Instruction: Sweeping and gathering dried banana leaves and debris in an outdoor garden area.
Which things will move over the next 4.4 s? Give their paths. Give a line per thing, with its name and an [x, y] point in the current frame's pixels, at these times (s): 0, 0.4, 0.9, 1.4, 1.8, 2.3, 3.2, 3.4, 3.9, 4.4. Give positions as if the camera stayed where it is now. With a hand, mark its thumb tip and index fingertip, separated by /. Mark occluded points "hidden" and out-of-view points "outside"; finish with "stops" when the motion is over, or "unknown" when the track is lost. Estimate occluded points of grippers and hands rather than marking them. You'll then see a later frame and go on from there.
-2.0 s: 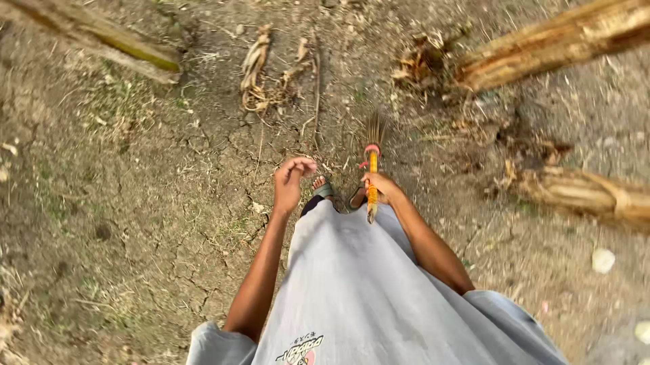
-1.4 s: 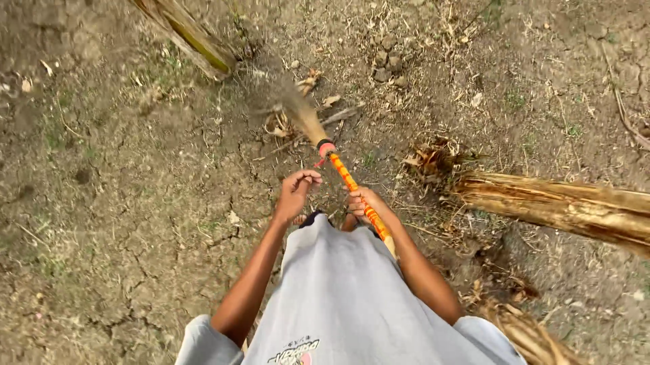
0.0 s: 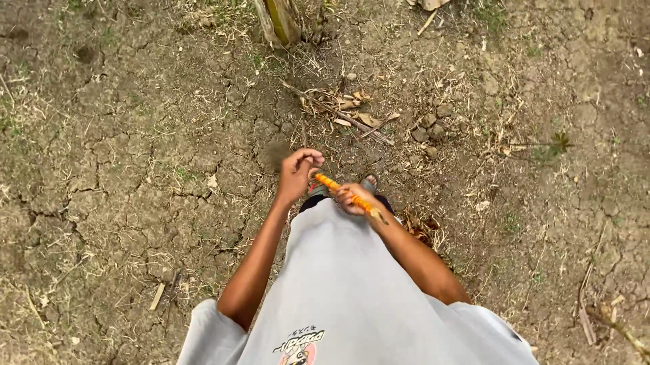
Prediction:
stick broom with orange handle: [318, 177] [389, 88] [365, 148] [452, 64] [400, 109] [473, 7] outside outside outside outside
tangled bunch of dried banana leaves: [335, 103] [370, 64] [393, 20] [393, 20] [393, 20] outside outside outside outside hidden
left hand: [311, 157]/[320, 154] [281, 185]/[287, 179] [360, 119]/[369, 114] [374, 133]/[381, 129] [421, 75]/[429, 73] [406, 18]/[415, 17] outside outside outside outside
right hand: [338, 187]/[331, 191] [394, 120]/[393, 110] [396, 151]/[392, 153] [447, 103]/[445, 94] [425, 130]/[420, 126] [486, 19]/[478, 23] outside outside outside outside

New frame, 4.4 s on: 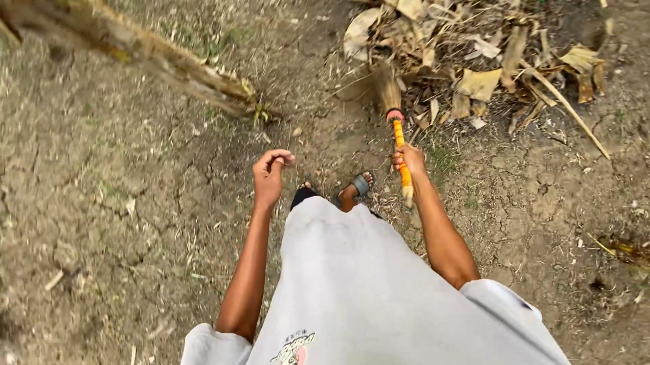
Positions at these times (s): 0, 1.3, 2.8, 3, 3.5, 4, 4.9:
stick broom with orange handle: [396, 122] [338, 120] [303, 193] [278, 227] [221, 302] [188, 358] [70, 333]
left hand: [280, 157]/[289, 154] [210, 263]/[212, 256] [281, 206]/[285, 198] [273, 237]/[275, 229] [261, 276]/[257, 267] [210, 335]/[205, 330] [82, 344]/[75, 337]
right hand: [398, 148]/[395, 143] [333, 139]/[340, 142] [315, 188]/[313, 195] [299, 216]/[298, 226] [245, 278]/[247, 287] [203, 333]/[207, 340] [71, 320]/[76, 324]

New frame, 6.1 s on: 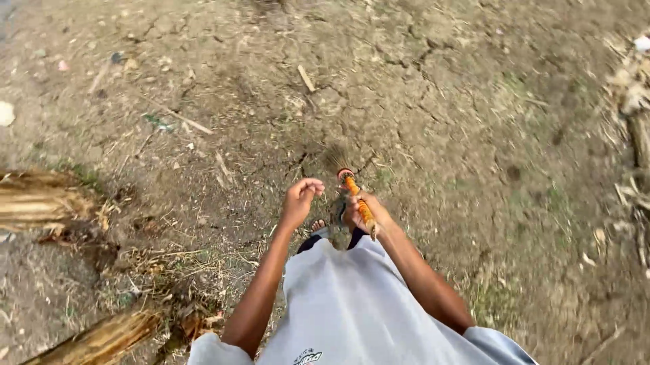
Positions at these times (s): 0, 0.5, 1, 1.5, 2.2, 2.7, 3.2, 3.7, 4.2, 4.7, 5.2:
stick broom with orange handle: [347, 179] [310, 123] [259, 93] [314, 60] [301, 49] [300, 38] [350, 59] [315, 35] [424, 99] [468, 123] [495, 166]
short flat piece of wood: [306, 78] [306, 78] [306, 78] [290, 12] [312, 14] [416, 125] [416, 125] [416, 125] [416, 125] [506, 117] [488, 194]
thin curved twig: hidden hidden hidden hidden [372, 29] [372, 29] [372, 29] [372, 29] [491, 52] [544, 58] [565, 54]
left hand: [313, 186]/[320, 183] [285, 135]/[291, 130] [250, 80]/[258, 79] [220, 27]/[229, 28] outside [266, 1]/[274, 5] [283, 7]/[291, 9] outside [391, 14]/[396, 20] [463, 40]/[467, 46] [473, 39]/[477, 47]
right hand: [354, 196]/[351, 197] [322, 141]/[320, 143] [273, 99]/[274, 100] [324, 69]/[319, 69] [295, 64]/[296, 66] [297, 62]/[296, 60] [317, 78]/[318, 79] [307, 53]/[306, 55] [418, 115]/[415, 112] [445, 130]/[443, 135] [457, 147]/[453, 149]

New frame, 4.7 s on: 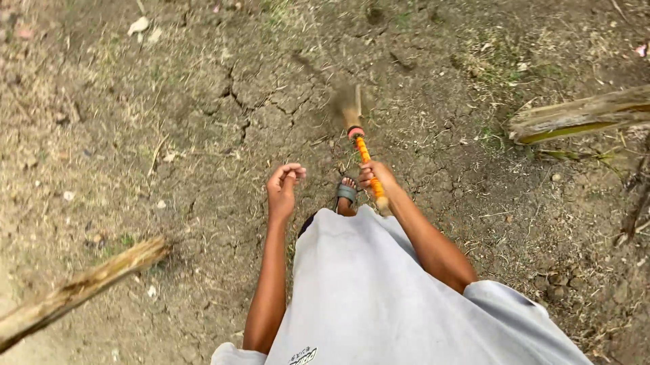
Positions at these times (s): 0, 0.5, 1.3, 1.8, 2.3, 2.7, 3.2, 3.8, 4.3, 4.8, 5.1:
stick broom with orange handle: [357, 138] [403, 108] [369, 87] [376, 75] [409, 80] [443, 31] [538, 8] [546, 48] outside outside outside
short flat piece of wood: [357, 98] [412, 89] [455, 81] stops
thin curved twig: [310, 66] [311, 44] [334, 23] [497, 33] [497, 33] [497, 33] [497, 33] [497, 33] [497, 33] hidden hidden
left hand: [292, 171]/[299, 166] [284, 148]/[291, 142] [249, 70]/[258, 65] [271, 54]/[280, 52] [326, 28]/[335, 26] outside outside outside outside outside outside
right hand: [362, 164]/[368, 167] [375, 144]/[377, 148] [353, 111]/[354, 113] [364, 112]/[369, 113] [399, 102]/[399, 105] [444, 65]/[445, 69] [500, 44]/[502, 44] [523, 78]/[521, 79] outside/[547, 1] outside outside

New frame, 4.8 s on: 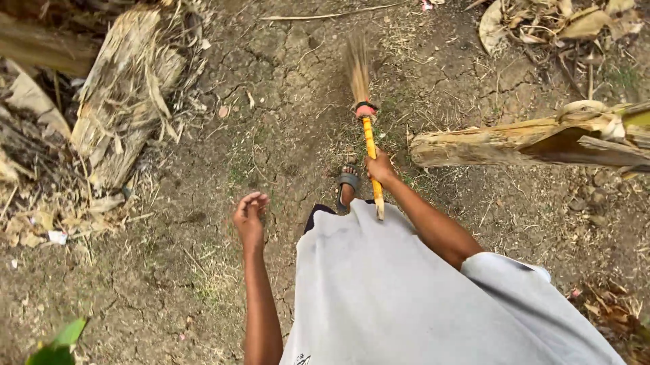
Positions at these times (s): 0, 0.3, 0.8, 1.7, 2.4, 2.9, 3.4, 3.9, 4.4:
stick broom with orange handle: [366, 117] [367, 139] [400, 126] [404, 133] [390, 104] [391, 138] [396, 133] [419, 112] [413, 106]
left hand: [253, 200]/[259, 193] [298, 135]/[306, 129] [315, 115]/[325, 112] [307, 101]/[317, 98] [280, 106]/[291, 103] [274, 115]/[284, 109] [312, 97]/[322, 92] [327, 95]/[335, 90] [326, 80]/[337, 76]
right hand: [367, 156]/[368, 153] [396, 160]/[396, 162] [404, 172]/[404, 160] [412, 182]/[410, 175] [390, 159]/[399, 143] [396, 169]/[394, 166] [414, 171]/[412, 173] [431, 158]/[428, 142] [425, 131]/[421, 133]

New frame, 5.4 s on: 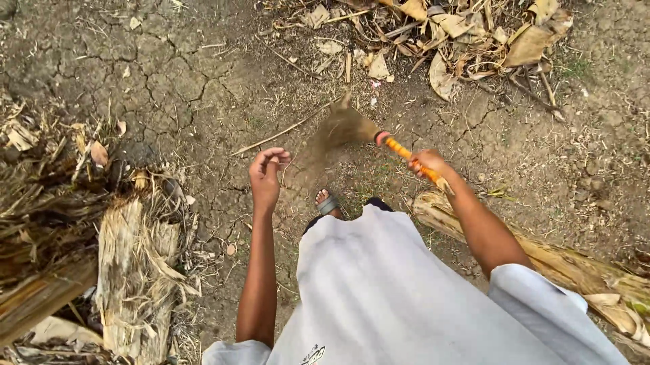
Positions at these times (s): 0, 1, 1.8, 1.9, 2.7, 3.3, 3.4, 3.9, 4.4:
stick broom with orange handle: [386, 141] [370, 31] [381, 66] [407, 40] [374, 100] outside [397, 16] outside [354, 62]
long thin pale stick: [284, 130] [326, 4] outside stops
left hand: [275, 156]/[282, 150] [260, 81]/[265, 72] [288, 14]/[297, 8] [286, 8]/[296, 4] outside outside outside outside outside
right hand: [409, 158]/[406, 160] [387, 59]/[383, 55] [411, 80]/[406, 86] [423, 62]/[418, 67] [361, 112]/[362, 114] [381, 37]/[379, 33] [369, 53]/[369, 53] [364, 44]/[363, 43] [354, 52]/[353, 56]

